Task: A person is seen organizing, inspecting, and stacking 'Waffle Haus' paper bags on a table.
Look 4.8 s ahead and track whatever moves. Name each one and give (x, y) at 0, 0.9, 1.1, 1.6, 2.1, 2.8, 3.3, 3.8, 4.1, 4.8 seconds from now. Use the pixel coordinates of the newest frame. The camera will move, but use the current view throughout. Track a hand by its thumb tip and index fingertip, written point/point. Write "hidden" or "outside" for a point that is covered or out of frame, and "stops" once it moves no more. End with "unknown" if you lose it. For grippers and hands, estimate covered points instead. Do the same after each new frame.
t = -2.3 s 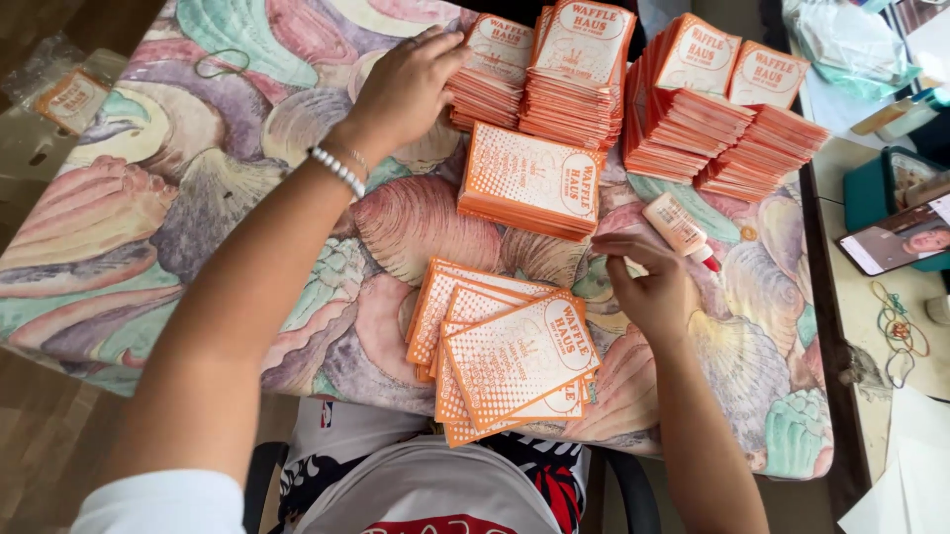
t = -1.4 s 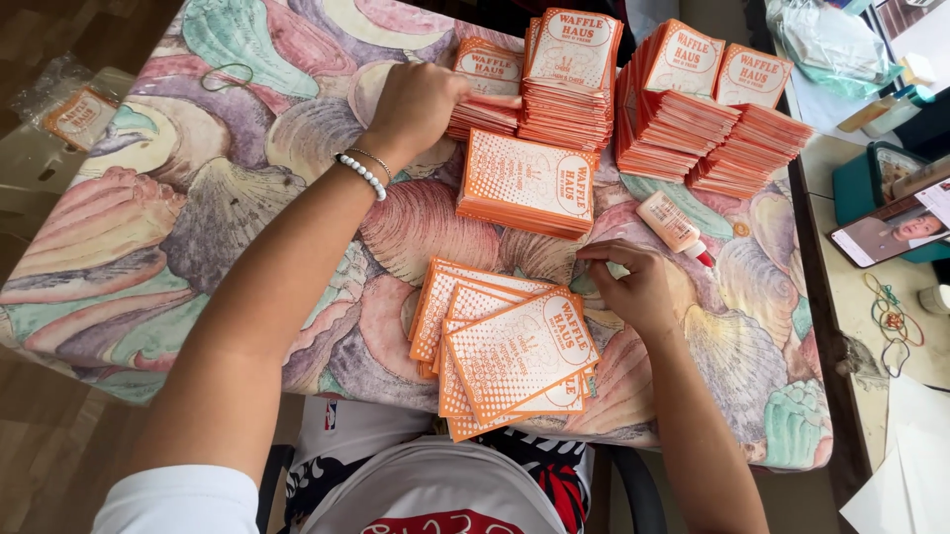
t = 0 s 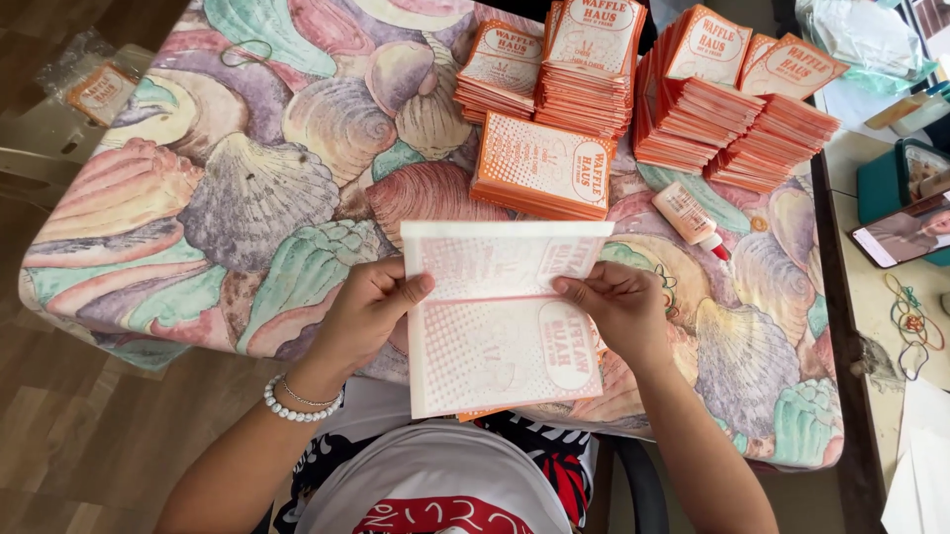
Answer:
batch of Waffle Haus paper bags: (482, 414) (482, 414) (482, 414) (482, 414) (482, 414) (513, 340) (519, 348) (500, 295) (514, 300) (538, 306)
single Waffle Haus paper bag: (503, 316) (382, 283) (462, 310) (405, 305) (329, 145) stops
single Waffle Haus paper bag: hidden hidden hidden (535, 307) (542, 322) (552, 338) (555, 341) hidden hidden hidden
left hand: (439, 271)/(443, 291) (323, 245)/(318, 257) (405, 272)/(394, 283) (387, 257)/(375, 282) (255, 152)/(293, 142) (498, 411)/(448, 274) (499, 391)/(443, 279) (487, 331)/(459, 247) (495, 349)/(475, 262) (474, 314)/(483, 284)
right hand: (557, 283)/(565, 282) (634, 296)/(591, 263) (578, 308)/(589, 246) (590, 279)/(590, 272) (609, 302)/(582, 307) (517, 364)/(496, 254) (526, 338)/(509, 281) (523, 325)/(518, 259) (502, 330)/(502, 260) (595, 332)/(574, 239)

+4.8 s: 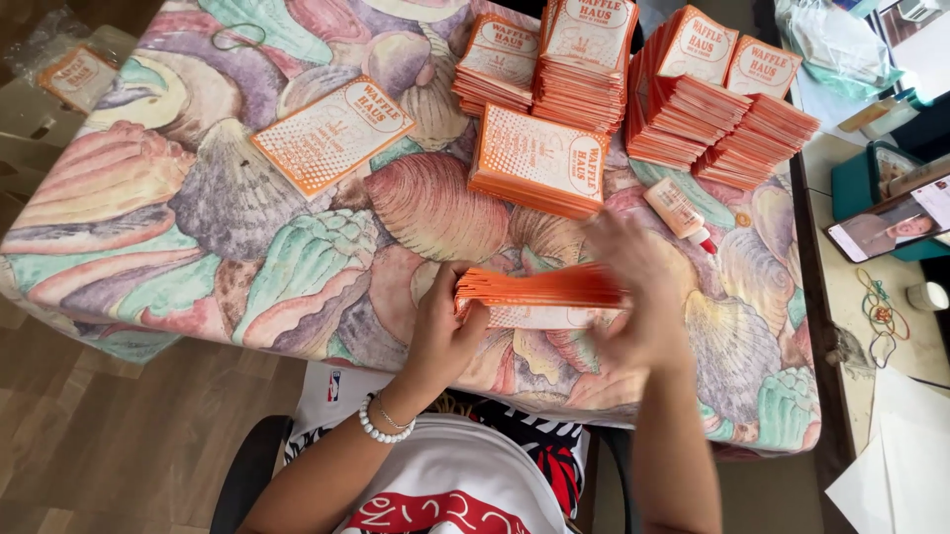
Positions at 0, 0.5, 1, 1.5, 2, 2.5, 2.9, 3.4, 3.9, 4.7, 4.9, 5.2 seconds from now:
batch of Waffle Haus paper bags: (540, 294) (521, 283) (517, 280) (527, 273) (529, 284) (518, 316) (531, 311) (518, 303) (516, 297) stops
glue bottle with red cap: (678, 212) (667, 181) (531, 153) (538, 156) stops
left hand: (472, 305)/(481, 274) (454, 302)/(454, 272) (453, 306)/(453, 271) (473, 316)/(456, 248) (471, 305)/(462, 273) (477, 319)/(455, 312) (469, 349)/(492, 289) (468, 350)/(479, 294) (470, 347)/(466, 302) (506, 338)/(504, 270) (504, 338)/(510, 265) (503, 341)/(484, 299)
right hand: (592, 321)/(573, 229) (652, 208)/(683, 179) (536, 176)/(530, 140) (570, 336)/(569, 256) (582, 311)/(668, 234) (514, 295)/(530, 297) (504, 263)/(508, 271) (523, 354)/(496, 251) (497, 353)/(487, 292) (501, 350)/(486, 290) (501, 353)/(499, 278) (529, 349)/(521, 239)

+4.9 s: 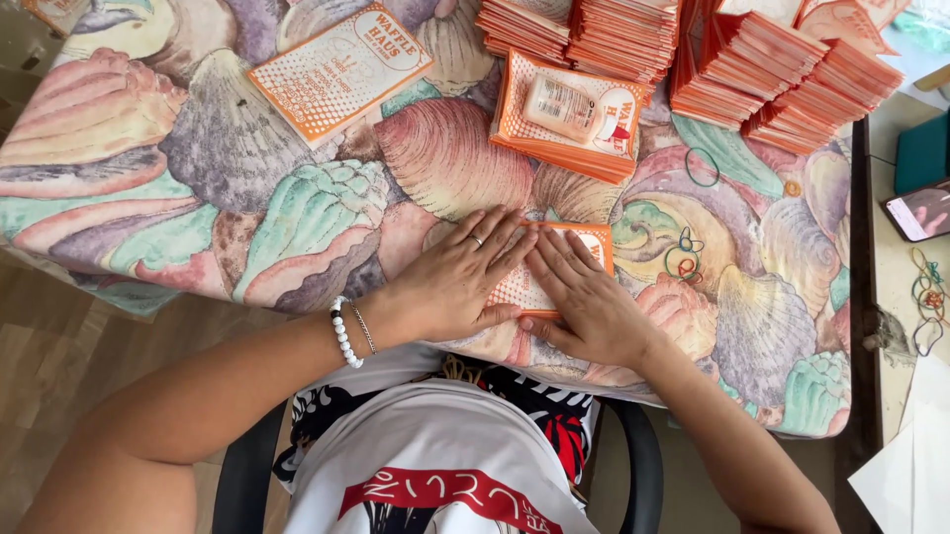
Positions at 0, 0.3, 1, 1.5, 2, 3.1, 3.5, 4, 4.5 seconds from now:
batch of Waffle Haus paper bags: (540, 268) (542, 267) (563, 273) (554, 271) (546, 275) (556, 257) (552, 263) (549, 258) (542, 264)
left hand: (523, 313)/(534, 234) (522, 315)/(504, 269) (484, 327)/(504, 262) (487, 325)/(509, 258) (487, 323)/(510, 250) (518, 278)/(521, 212) (521, 282)/(521, 212) (520, 275)/(517, 206) (522, 282)/(513, 227)
right hand: (519, 328)/(521, 247) (549, 325)/(547, 206) (625, 257)/(674, 211) (583, 260)/(589, 203) (520, 272)/(517, 223) (528, 252)/(530, 201) (589, 274)/(599, 218) (518, 267)/(515, 209) (531, 326)/(531, 208)

